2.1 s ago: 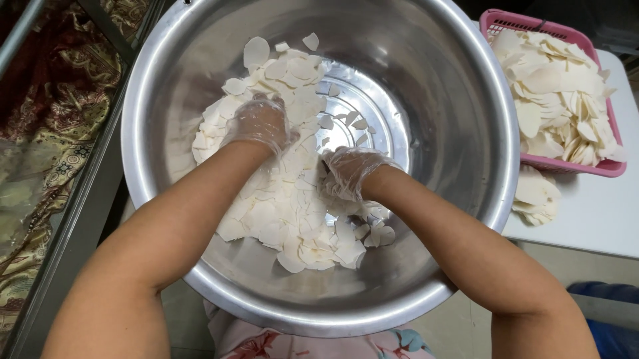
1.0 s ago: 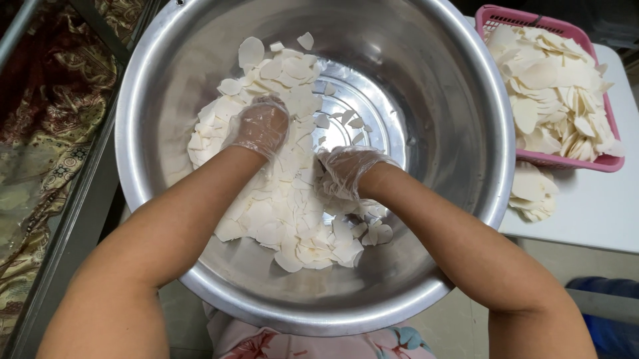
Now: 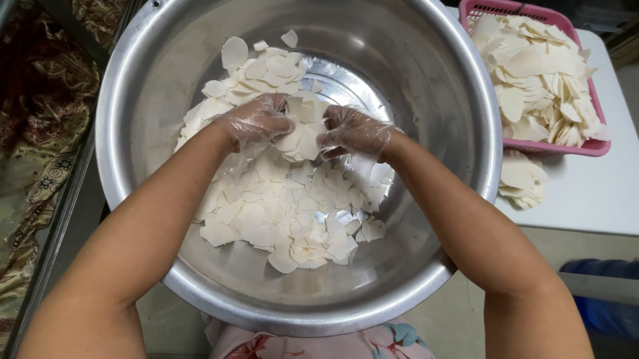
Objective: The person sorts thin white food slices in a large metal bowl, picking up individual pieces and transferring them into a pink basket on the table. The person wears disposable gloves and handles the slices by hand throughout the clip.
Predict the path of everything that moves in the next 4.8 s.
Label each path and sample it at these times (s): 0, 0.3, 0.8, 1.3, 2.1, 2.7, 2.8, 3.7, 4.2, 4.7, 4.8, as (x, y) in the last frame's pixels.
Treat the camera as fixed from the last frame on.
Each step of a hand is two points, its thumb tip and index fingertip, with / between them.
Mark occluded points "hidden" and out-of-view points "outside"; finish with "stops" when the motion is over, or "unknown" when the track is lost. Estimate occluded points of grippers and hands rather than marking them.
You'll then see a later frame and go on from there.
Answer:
bunch of thin white slices: (303, 128) (298, 132) (306, 130) (307, 138) (318, 116) (319, 103) (320, 110) (304, 124) (314, 112) (318, 120) (317, 120)
left hand: (284, 129)/(296, 117) (284, 131)/(288, 115) (288, 134)/(296, 118) (267, 139)/(283, 123) (280, 107)/(287, 98) (286, 114)/(289, 97) (287, 110)/(288, 97) (294, 99)/(295, 78) (289, 96)/(289, 85) (313, 112)/(305, 88) (309, 114)/(307, 99)
right hand: (316, 141)/(315, 128) (319, 134)/(315, 125) (323, 130)/(318, 117) (320, 152)/(315, 126) (334, 107)/(327, 92) (331, 103)/(330, 104) (329, 99)/(331, 101) (313, 121)/(314, 116) (315, 100)/(316, 102) (327, 113)/(323, 110) (324, 113)/(319, 108)

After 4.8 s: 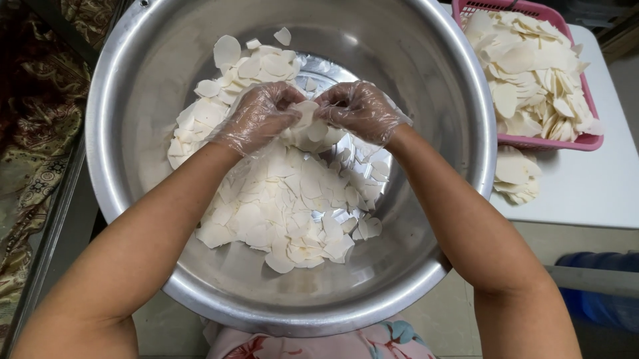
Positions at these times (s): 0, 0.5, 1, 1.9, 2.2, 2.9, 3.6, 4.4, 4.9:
bunch of thin white slices: (312, 119) (305, 129) (308, 115) (302, 124) (308, 123) (341, 96) (334, 98) (312, 123) (494, 38)
left hand: (304, 112)/(302, 97) (290, 96)/(294, 90) (310, 116)/(316, 85) (302, 110)/(295, 82) (294, 109)/(300, 97) (285, 130)/(280, 128) (295, 118)/(292, 123) (311, 104)/(304, 93) (281, 63)/(282, 39)
right hand: (318, 111)/(313, 106) (322, 117)/(306, 107) (330, 111)/(311, 100) (310, 102)/(303, 114) (313, 100)/(303, 105) (351, 79)/(348, 75) (345, 86)/(340, 78) (309, 112)/(306, 96) (499, 34)/(511, 7)

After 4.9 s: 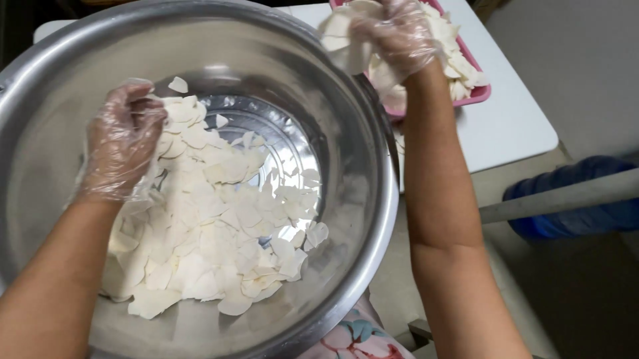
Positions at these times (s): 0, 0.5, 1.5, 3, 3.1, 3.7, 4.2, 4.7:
bunch of thin white slices: (349, 35) (386, 44) stops
bunch of thin white slices: hidden hidden (211, 175) (202, 137) (204, 136) (202, 136) (202, 142) (206, 147)
left hand: (160, 113)/(153, 90) (155, 116)/(150, 90) (186, 140)/(178, 115) (173, 131)/(177, 135) (175, 130)/(179, 134) (201, 145)/(189, 123) (199, 148)/(191, 130) (207, 158)/(198, 141)
right hand: (351, 31)/(350, 6) (426, 9)/(443, 8) (218, 172)/(230, 176) (213, 137)/(194, 114) (213, 131)/(198, 114) (212, 131)/(191, 110) (209, 136)/(189, 115) (213, 151)/(184, 125)

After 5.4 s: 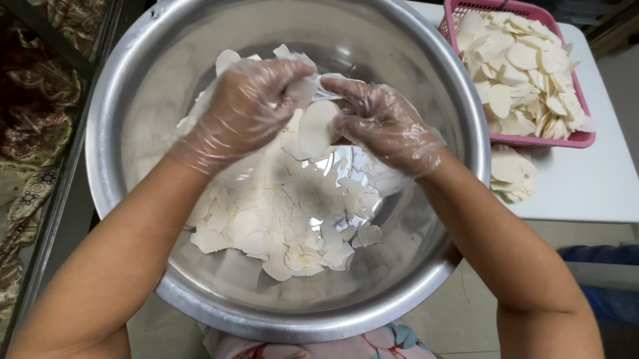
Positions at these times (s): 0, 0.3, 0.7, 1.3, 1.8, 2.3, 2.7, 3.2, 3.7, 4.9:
bunch of thin white slices: (318, 127) (323, 135) (321, 140) (323, 142) (333, 126) (333, 125) (336, 126) (317, 131) (326, 123) (315, 155)
left hand: (304, 83)/(316, 67) (282, 102)/(311, 88) (308, 121)/(326, 107) (309, 114)/(316, 103) (266, 147)/(266, 142) (273, 171)/(279, 161) (281, 120)/(293, 109) (307, 113)/(307, 108) (304, 116)/(310, 119) (303, 126)/(317, 118)
right hand: (334, 125)/(318, 82) (342, 127)/(324, 99) (326, 126)/(314, 115) (316, 136)/(312, 123) (344, 121)/(336, 109) (343, 118)/(332, 97) (340, 129)/(330, 108) (339, 140)/(319, 110) (343, 116)/(319, 92) (318, 152)/(307, 99)

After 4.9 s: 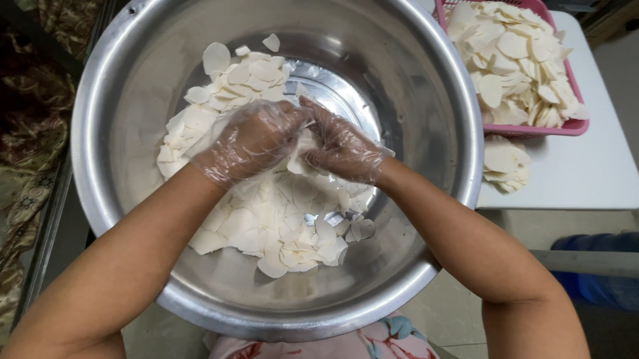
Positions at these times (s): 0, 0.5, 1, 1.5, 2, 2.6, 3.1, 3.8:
large metal bowl: (278, 136) (278, 136) (278, 136) (263, 150) (273, 139) stops
bunch of thin white slices: (303, 155) (422, 64) (513, 99) hidden hidden hidden hidden hidden
right hand: (304, 152)/(292, 99) (423, 70)/(426, 29) (512, 100)/(530, 79) (490, 58)/(506, 34) (284, 192)/(292, 172) (293, 200)/(294, 175) (291, 198)/(293, 171) (272, 143)/(271, 121)

